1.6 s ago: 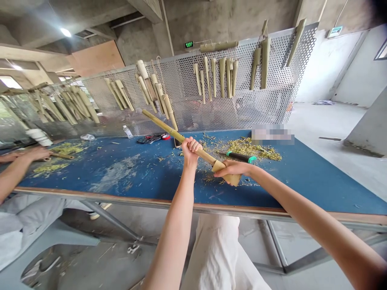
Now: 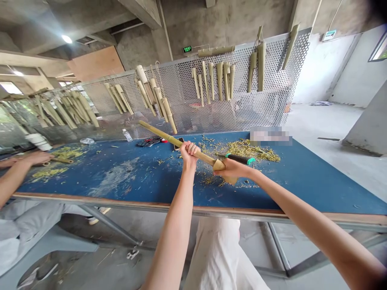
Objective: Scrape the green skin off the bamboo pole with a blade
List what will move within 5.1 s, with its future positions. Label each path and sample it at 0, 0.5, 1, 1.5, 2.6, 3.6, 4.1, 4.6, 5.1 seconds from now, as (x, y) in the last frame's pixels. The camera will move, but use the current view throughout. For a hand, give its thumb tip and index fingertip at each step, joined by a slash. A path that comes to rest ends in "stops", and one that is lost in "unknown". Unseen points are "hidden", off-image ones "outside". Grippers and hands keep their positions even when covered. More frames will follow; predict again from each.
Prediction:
sandpaper sheet: (225, 171) (226, 177) (226, 174) (225, 175) (227, 176) (223, 162) (227, 173) (226, 173) (224, 180)
right hand: (213, 174)/(222, 175) (213, 180)/(220, 180) (214, 177)/(216, 177) (212, 180)/(217, 176) (212, 175)/(216, 175) (212, 167)/(225, 168) (211, 168)/(223, 171) stops

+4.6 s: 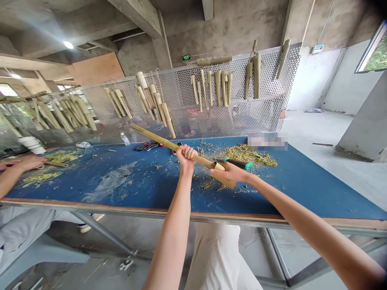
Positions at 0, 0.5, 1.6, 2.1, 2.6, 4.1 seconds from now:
long bamboo pole: (177, 148) (176, 144) (179, 135) (187, 127) (219, 91) (223, 103)
sandpaper sheet: (224, 177) (223, 185) (221, 188) (222, 184) (226, 177) (228, 173)
left hand: (186, 143)/(182, 154) (185, 141)/(182, 153) (193, 139)/(188, 150) (208, 138)/(197, 144) (235, 112)/(228, 124) (212, 62)/(227, 85)
right hand: (209, 171)/(220, 176) (208, 172)/(218, 181) (206, 169)/(216, 178) (212, 161)/(211, 176) (225, 148)/(218, 169) (230, 143)/(223, 167)

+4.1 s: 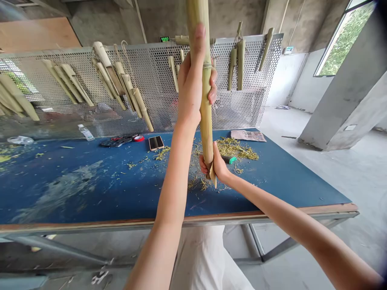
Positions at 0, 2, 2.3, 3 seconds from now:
long bamboo pole: (206, 89) (183, 88) (183, 86) (181, 84)
sandpaper sheet: (212, 172) (189, 111) (188, 110) (185, 112)
left hand: (192, 26)/(212, 64) (180, 37)/(191, 69) (179, 47)/(181, 76) (180, 44)/(193, 69)
right hand: (214, 139)/(207, 165) (192, 64)/(179, 96) (195, 65)/(177, 94) (197, 75)/(172, 98)

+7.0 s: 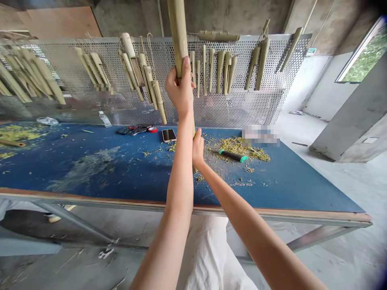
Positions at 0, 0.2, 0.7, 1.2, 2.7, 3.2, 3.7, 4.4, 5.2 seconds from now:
long bamboo pole: (186, 81) (181, 82) (174, 88) (179, 84) (188, 84) (192, 83) (190, 84) (197, 77) (211, 66)
sandpaper sheet: (190, 142) (189, 143) (186, 146) (188, 146) hidden hidden hidden (190, 157) (211, 150)
left hand: (183, 58)/(190, 72) (181, 62)/(186, 74) (194, 102)/(182, 113) (195, 104)/(187, 113) (205, 117)/(194, 126) (206, 119)/(198, 128) (204, 120)/(196, 128) (207, 114)/(196, 125) (225, 94)/(209, 113)
right hand: (197, 125)/(189, 139) (196, 126)/(189, 140) (193, 127)/(183, 142) (197, 129)/(186, 144) (197, 134)/(193, 145) (198, 136)/(189, 144) (200, 137)/(192, 146) (194, 129)/(187, 143) (210, 143)/(210, 157)

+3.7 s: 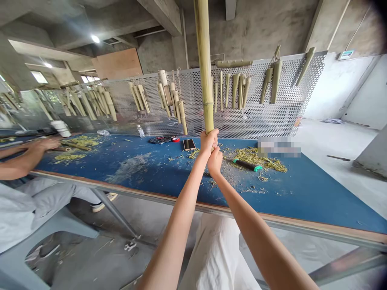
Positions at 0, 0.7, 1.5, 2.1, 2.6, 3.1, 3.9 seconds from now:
long bamboo pole: (209, 105) (214, 99) (225, 92) (230, 126) (219, 159) (214, 163) (214, 168)
sandpaper sheet: hidden (207, 162) (225, 157) (277, 140) (292, 138) (255, 142) (243, 151)
left hand: (219, 131)/(212, 138) (222, 127)/(212, 135) (237, 111)/(223, 126) (227, 143)/(216, 147) (213, 165)/(208, 159) (208, 169)/(203, 167) (240, 171)/(240, 168)
right hand: (216, 146)/(209, 153) (211, 139)/(204, 150) (224, 151)/(224, 162) (280, 136)/(278, 139) (304, 136)/(295, 131) (260, 140)/(263, 147) (249, 148)/(251, 154)

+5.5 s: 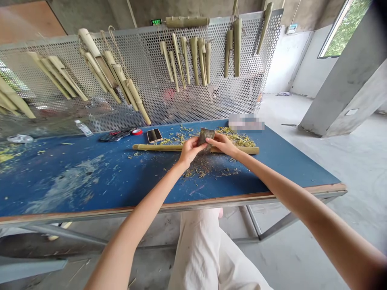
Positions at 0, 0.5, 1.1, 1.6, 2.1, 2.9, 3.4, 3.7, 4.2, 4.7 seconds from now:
long bamboo pole: (196, 148) (196, 149) (193, 155) (187, 155) (184, 156) (178, 156) (170, 158) (168, 159) (166, 157) (163, 158)
sandpaper sheet: (206, 138) (230, 123) (227, 121) (217, 130) (230, 127) (230, 135) (220, 139) (222, 141) (219, 145) (214, 147)
left hand: (209, 143)/(206, 140) (199, 153)/(196, 147) (205, 156)/(197, 153) (205, 156)/(201, 152) (206, 155)/(203, 150) (204, 154)/(203, 147) (195, 156)/(193, 152) (208, 157)/(202, 151) (203, 155)/(205, 151) (205, 158)/(200, 155)
right hand: (205, 140)/(205, 141) (227, 124)/(227, 122) (229, 124)/(227, 121) (219, 132)/(217, 131) (228, 127)/(231, 128) (223, 134)/(228, 131) (217, 141)/(217, 139) (215, 143)/(219, 142) (212, 144)/(219, 144) (209, 148)/(215, 148)

